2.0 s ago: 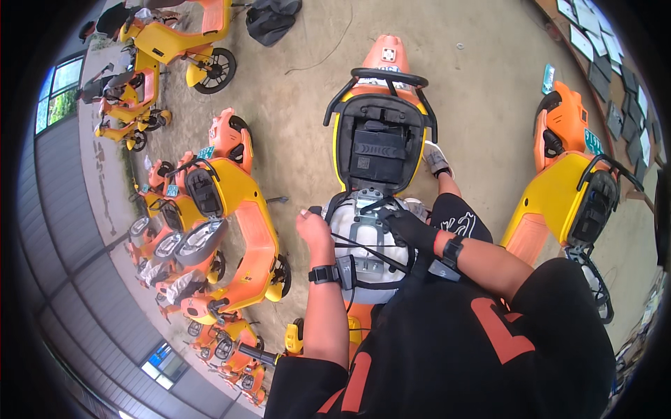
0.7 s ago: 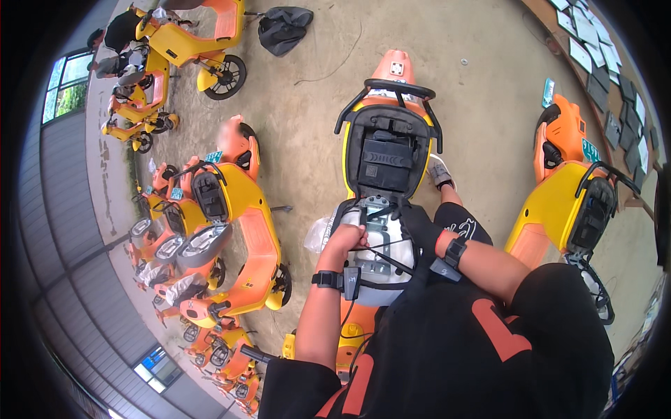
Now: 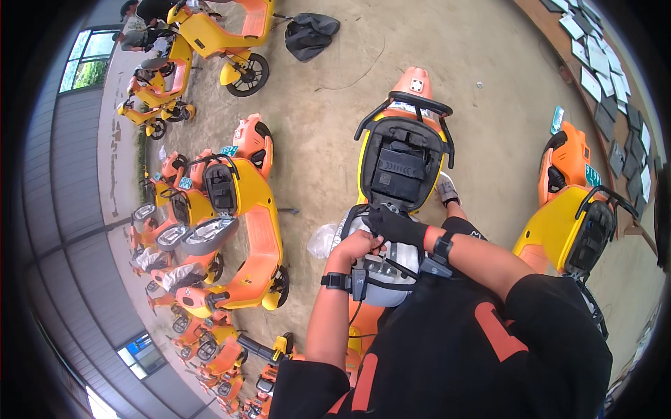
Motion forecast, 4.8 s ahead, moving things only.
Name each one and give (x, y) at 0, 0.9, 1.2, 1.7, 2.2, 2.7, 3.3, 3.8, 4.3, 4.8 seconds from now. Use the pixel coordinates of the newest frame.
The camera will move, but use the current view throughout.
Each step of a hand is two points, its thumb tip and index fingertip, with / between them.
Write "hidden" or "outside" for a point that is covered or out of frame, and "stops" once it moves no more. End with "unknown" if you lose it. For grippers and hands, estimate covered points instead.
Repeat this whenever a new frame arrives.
left hand: (383, 239)/(379, 251) (384, 231)/(375, 232) (387, 229)/(381, 227) (383, 228)/(378, 228) (386, 237)/(376, 238) (387, 246)/(381, 249) (387, 240)/(391, 240) (380, 228)/(376, 233) (377, 236)/(379, 242) (379, 242)/(376, 244)
right hand: (367, 225)/(366, 218) (378, 237)/(383, 239) (380, 237)/(386, 239) (379, 244)/(382, 238) (383, 239)/(384, 229) (384, 245)/(383, 235) (381, 242)/(382, 229) (380, 241)/(380, 232) (378, 243)/(376, 238) (389, 238)/(395, 247)

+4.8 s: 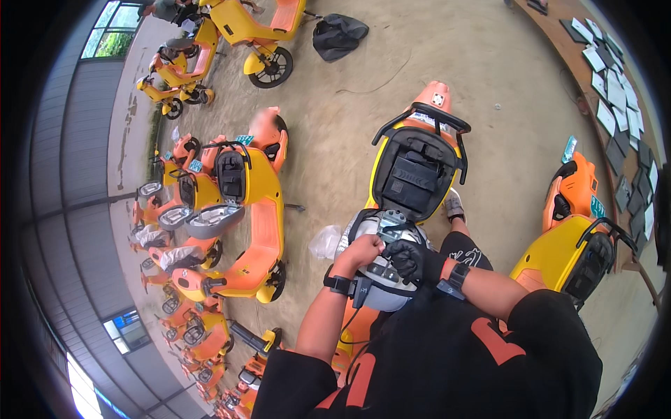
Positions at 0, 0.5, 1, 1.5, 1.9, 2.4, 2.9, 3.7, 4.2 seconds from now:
left hand: (383, 249)/(380, 250) (386, 254)/(379, 253) (335, 239)/(332, 242) (357, 239)/(349, 241) (368, 263)/(342, 256) (410, 282)/(415, 274) (401, 236)/(408, 231) (422, 248)/(430, 243) (416, 269)/(415, 275)
right hand: (394, 245)/(399, 254) (391, 237)/(391, 250) (397, 246)/(398, 257) (411, 262)/(410, 259) (425, 215)/(423, 206) (401, 228)/(413, 225) (433, 241)/(430, 241) (414, 242)/(414, 243) (419, 269)/(417, 273)

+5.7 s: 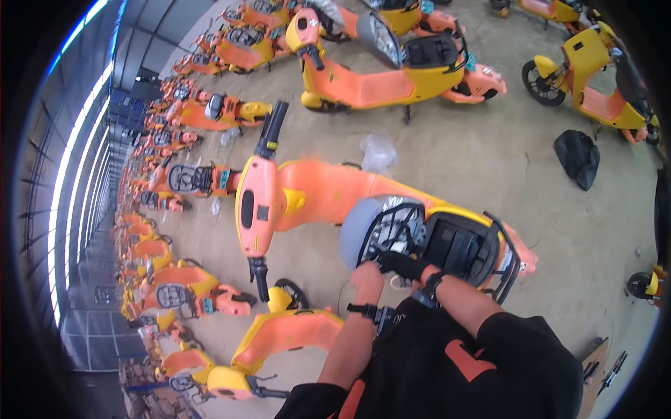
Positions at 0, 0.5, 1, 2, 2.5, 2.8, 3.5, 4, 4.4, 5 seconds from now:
left hand: (377, 265)/(371, 271) (375, 265)/(367, 269) (394, 268)/(391, 260) (400, 257)/(404, 259) (394, 252)/(395, 257) (394, 255)/(395, 256) (381, 259)/(388, 258) (379, 266)/(388, 257) (384, 264)/(391, 251) (396, 250)/(395, 244)
right hand: (381, 260)/(374, 261) (394, 265)/(394, 266) (399, 272)/(396, 268) (398, 292)/(401, 283) (391, 289)/(390, 281) (392, 288)/(390, 280) (407, 268)/(407, 263) (415, 278)/(418, 278) (417, 281)/(420, 280) (396, 291)/(397, 288)

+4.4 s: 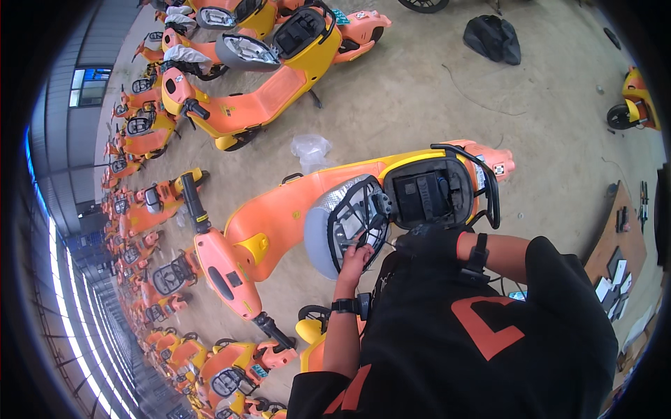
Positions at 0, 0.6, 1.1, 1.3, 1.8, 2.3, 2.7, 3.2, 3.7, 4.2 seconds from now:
left hand: (369, 249)/(368, 233) (372, 230)/(370, 223) (378, 247)/(368, 240) (376, 248)/(365, 240) (366, 223)/(351, 210) (353, 229)/(347, 221) (362, 230)/(363, 230) (352, 232)/(355, 220) (354, 227)/(351, 213) (355, 231)/(350, 229)
right hand: (407, 249)/(410, 246) (393, 270)/(392, 266) (393, 267)/(394, 263) (389, 266)/(387, 261) (392, 263)/(391, 260) (392, 257)/(394, 254) (395, 234)/(396, 234) (362, 197)/(360, 196) (354, 201)/(356, 199) (349, 208)/(350, 206)

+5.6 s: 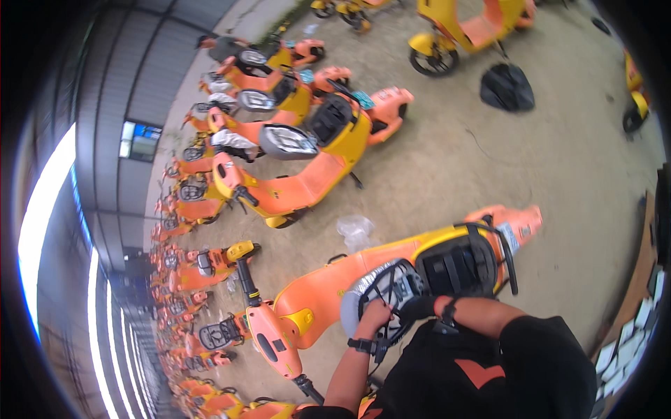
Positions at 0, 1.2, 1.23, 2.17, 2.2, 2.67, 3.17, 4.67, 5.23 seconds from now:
left hand: (390, 305)/(388, 309) (401, 316)/(401, 318) (400, 316)/(399, 320) (371, 297)/(380, 305) (370, 297)/(380, 305) (373, 292)/(378, 299) (388, 293)/(387, 304) (379, 308)/(380, 301) (379, 307)/(380, 298)
right hand: (404, 321)/(398, 320) (396, 300)/(393, 291) (397, 300)/(394, 291) (394, 278)/(388, 285) (393, 278)/(387, 285) (392, 279)/(386, 286) (393, 293)/(384, 283) (394, 305)/(398, 313) (395, 307)/(394, 311)

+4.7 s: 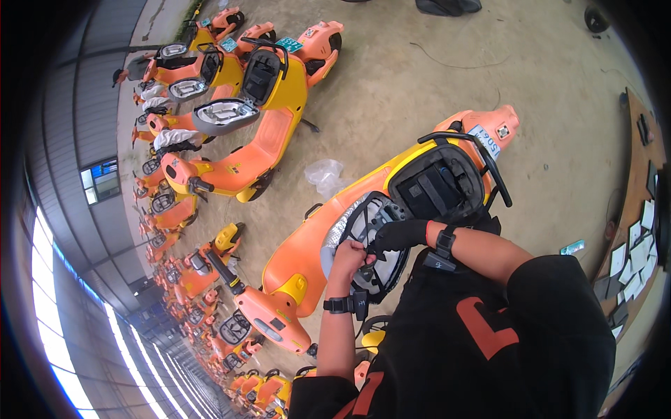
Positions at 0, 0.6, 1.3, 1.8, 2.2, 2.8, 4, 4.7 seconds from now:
left hand: (363, 254)/(363, 247) (364, 254)/(362, 243) (370, 252)/(361, 247) (370, 258)/(365, 257) (370, 256)/(363, 249) (368, 258)/(362, 259) (372, 260)/(362, 257) (396, 294)/(400, 289)
right hand: (379, 248)/(386, 254) (381, 249)/(381, 253) (383, 255)/(384, 258) (388, 255)/(378, 255) (378, 256)/(380, 260) (369, 252)/(373, 261) (377, 248)/(385, 249) (392, 272)/(385, 269)

